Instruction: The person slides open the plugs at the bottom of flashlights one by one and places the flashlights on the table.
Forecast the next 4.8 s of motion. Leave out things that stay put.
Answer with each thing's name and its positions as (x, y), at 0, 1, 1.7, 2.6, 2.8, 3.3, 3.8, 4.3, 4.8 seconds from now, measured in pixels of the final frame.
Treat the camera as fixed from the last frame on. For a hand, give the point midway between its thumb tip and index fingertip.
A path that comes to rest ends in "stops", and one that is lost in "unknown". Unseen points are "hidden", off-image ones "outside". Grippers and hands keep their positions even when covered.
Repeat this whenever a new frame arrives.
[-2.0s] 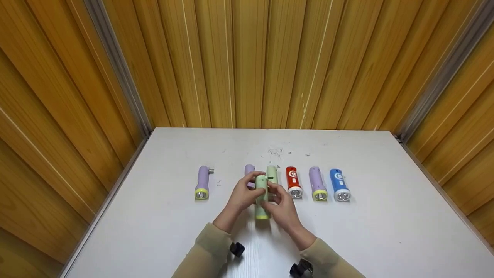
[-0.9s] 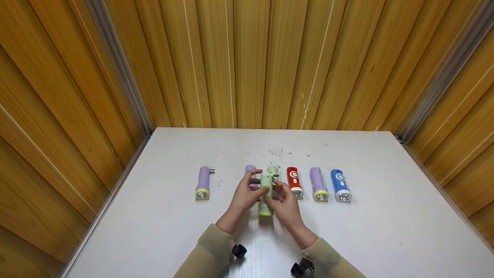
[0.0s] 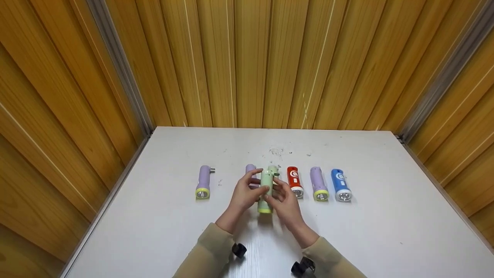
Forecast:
light green flashlight: (266, 192) (259, 186) (259, 187) (244, 180) (240, 179) (231, 175) (225, 178) (223, 179) (222, 181)
left hand: (270, 181) (262, 175) (262, 176) (247, 169) (243, 167) (234, 164) (228, 167) (224, 173) (222, 176)
right hand: (273, 189) (268, 191) (268, 192) (253, 183) (249, 182) (239, 179) (232, 180) (230, 182) (228, 184)

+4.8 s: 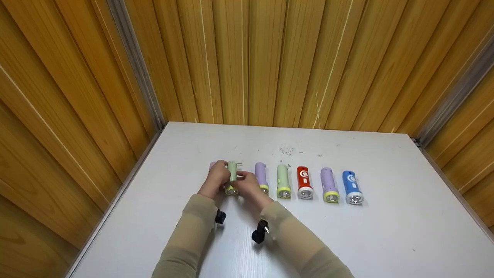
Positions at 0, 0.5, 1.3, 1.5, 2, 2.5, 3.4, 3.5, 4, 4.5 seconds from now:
left hand: (231, 172) (230, 174) (232, 177) (232, 177) (233, 174) (239, 163) (258, 173) stops
right hand: (237, 181) (235, 181) (236, 182) (238, 181) (240, 177) (250, 170) (269, 173) stops

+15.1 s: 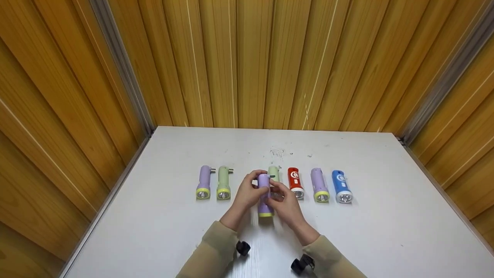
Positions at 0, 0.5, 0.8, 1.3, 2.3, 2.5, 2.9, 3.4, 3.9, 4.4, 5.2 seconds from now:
purple flashlight: (265, 195) (266, 194) (266, 193) (268, 191) (267, 189) (265, 187) (262, 185) (263, 185) (259, 183) (251, 180) (244, 180)
left hand: (271, 184) (271, 182) (272, 181) (273, 180) (271, 179) (269, 177) (265, 174) (266, 175) (261, 173) (252, 171) (245, 179)
right hand: (270, 192) (272, 191) (273, 190) (275, 188) (275, 187) (273, 187) (271, 189) (271, 189) (267, 187) (259, 184) (250, 183)

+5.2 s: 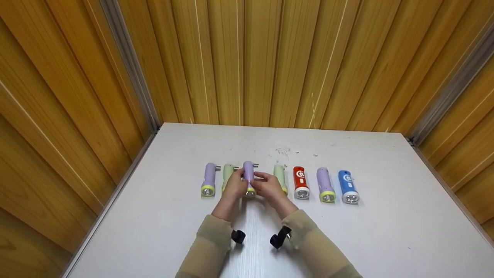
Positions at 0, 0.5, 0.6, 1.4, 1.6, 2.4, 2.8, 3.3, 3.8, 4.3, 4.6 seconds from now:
left hand: (250, 177) (254, 181) (254, 183) (253, 185) (253, 185) (253, 183) (252, 182) (252, 173) (264, 174) (277, 180) (278, 181)
right hand: (255, 181) (254, 181) (255, 181) (254, 182) (254, 182) (255, 182) (258, 180) (267, 174) (280, 173) (289, 175) (289, 178)

